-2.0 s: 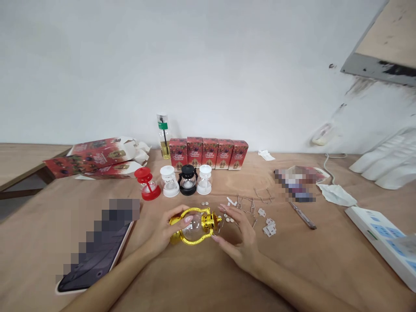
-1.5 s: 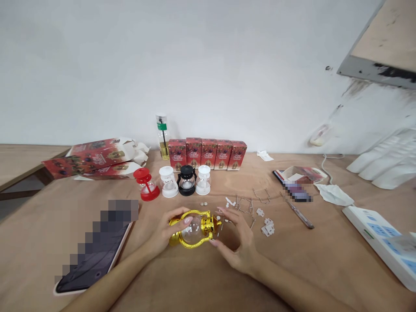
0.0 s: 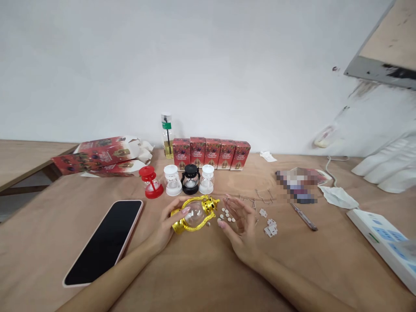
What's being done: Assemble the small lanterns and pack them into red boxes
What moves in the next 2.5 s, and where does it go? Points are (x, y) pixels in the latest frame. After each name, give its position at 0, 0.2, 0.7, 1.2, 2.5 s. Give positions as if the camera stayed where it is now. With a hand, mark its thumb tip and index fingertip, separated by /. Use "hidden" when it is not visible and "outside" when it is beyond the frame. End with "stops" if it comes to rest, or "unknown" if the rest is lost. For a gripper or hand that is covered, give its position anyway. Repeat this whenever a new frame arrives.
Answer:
gold lantern: (194, 215) (195, 216) (194, 218) (195, 221) (193, 224)
right hand: (222, 223)/(235, 202) (218, 224)/(231, 203) (214, 227)/(225, 203) (217, 230)/(221, 207) (212, 240)/(212, 209)

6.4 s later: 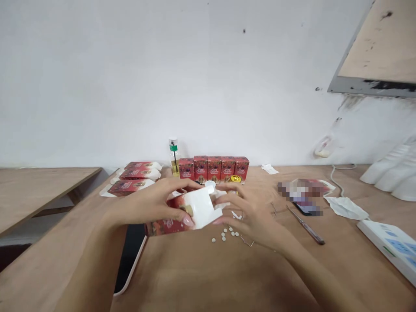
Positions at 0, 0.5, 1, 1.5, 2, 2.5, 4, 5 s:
red lantern box: (184, 213) (196, 185) (198, 204) (201, 192) (203, 180) (200, 187) (209, 191) (194, 195)
left hand: (192, 219)/(205, 193) (196, 203)/(206, 167) (198, 214)/(212, 183) (195, 206)/(211, 181) (214, 186)/(202, 158) (209, 191)/(205, 175) (220, 205)/(212, 171) unknown
right hand: (217, 218)/(214, 207) (215, 192)/(224, 199) (220, 190)/(216, 199) (220, 185)/(214, 181) (222, 169)/(219, 162) (212, 179)/(211, 174) (215, 188)/(215, 173) (218, 164)/(219, 177)

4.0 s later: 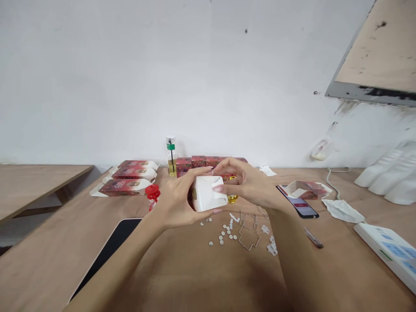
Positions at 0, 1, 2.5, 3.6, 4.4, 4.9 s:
gold lantern: (231, 190) (231, 190) (231, 189) (233, 172) (218, 174) (217, 173)
red lantern box: (209, 192) (193, 196) (201, 189) (209, 220) (208, 207) (208, 204)
right hand: (215, 190)/(215, 174) (219, 164)/(220, 178) (230, 187)/(229, 184) (240, 161)/(232, 144) (225, 168)/(217, 156) (221, 171)/(214, 171)

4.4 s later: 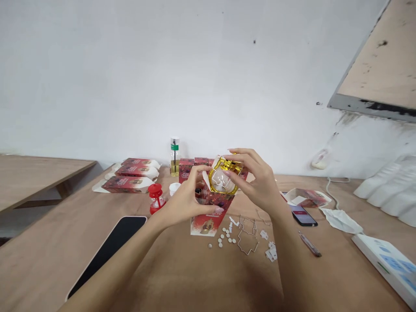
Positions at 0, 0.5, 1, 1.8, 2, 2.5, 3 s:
gold lantern: (223, 177) (221, 176) (220, 175) (216, 188) (218, 185) (219, 190) (221, 194)
red lantern box: (211, 208) (212, 206) (211, 204) (214, 201) (213, 200) (211, 208) (218, 201)
left hand: (220, 208)/(212, 171) (220, 205)/(212, 168) (219, 204)/(213, 162) (219, 204)/(217, 163) (218, 200)/(219, 169) (219, 212)/(223, 191) (220, 208)/(212, 176)
right hand: (230, 171)/(222, 159) (225, 174)/(219, 174) (223, 181)/(221, 174) (237, 173)/(223, 171) (239, 169)/(236, 150) (223, 197)/(212, 179) (227, 184)/(211, 170)

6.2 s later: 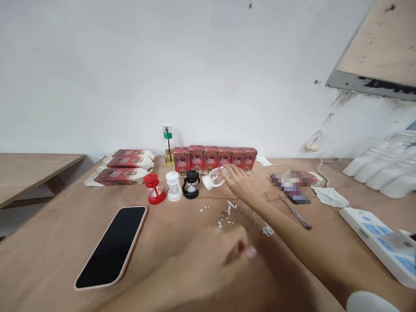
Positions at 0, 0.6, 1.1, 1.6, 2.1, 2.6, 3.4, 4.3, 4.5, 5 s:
white lantern: (215, 179) (226, 198) (222, 200) (216, 208) (216, 213) (211, 215) (237, 190) (229, 195) (227, 195) (216, 209)
button cell battery: hidden hidden (192, 193) (215, 204) (216, 212) hidden hidden hidden hidden hidden
left hand: (246, 253)/(242, 258) (214, 224)/(211, 223) (195, 190)/(197, 200) (213, 209)/(217, 209) (212, 214)/(215, 213) (208, 211)/(211, 215) (223, 229)/(214, 223) (218, 212)/(213, 218) (215, 209)/(213, 216) (213, 203)/(215, 203)
right hand: (224, 177)/(217, 173) (212, 204)/(214, 190) (211, 205)/(215, 196) (210, 212)/(219, 200) (211, 217)/(222, 196) (205, 219)/(212, 194) (222, 194)/(224, 185) (220, 198)/(225, 184) (219, 199)/(225, 184) (212, 212)/(215, 193)

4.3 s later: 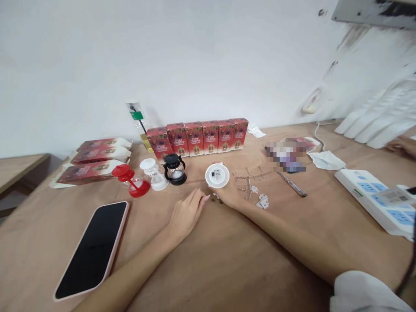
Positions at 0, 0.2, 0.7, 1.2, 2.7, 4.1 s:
white lantern: (217, 176) (215, 177) (204, 194) stops
left hand: (206, 196)/(202, 203) (202, 194)/(201, 201) (195, 191)/(196, 190) (198, 192)/(200, 193) (197, 193)/(203, 190) (196, 190)/(198, 190)
right hand: (207, 182)/(212, 165) (206, 183)/(212, 166) (199, 198)/(201, 177) stops

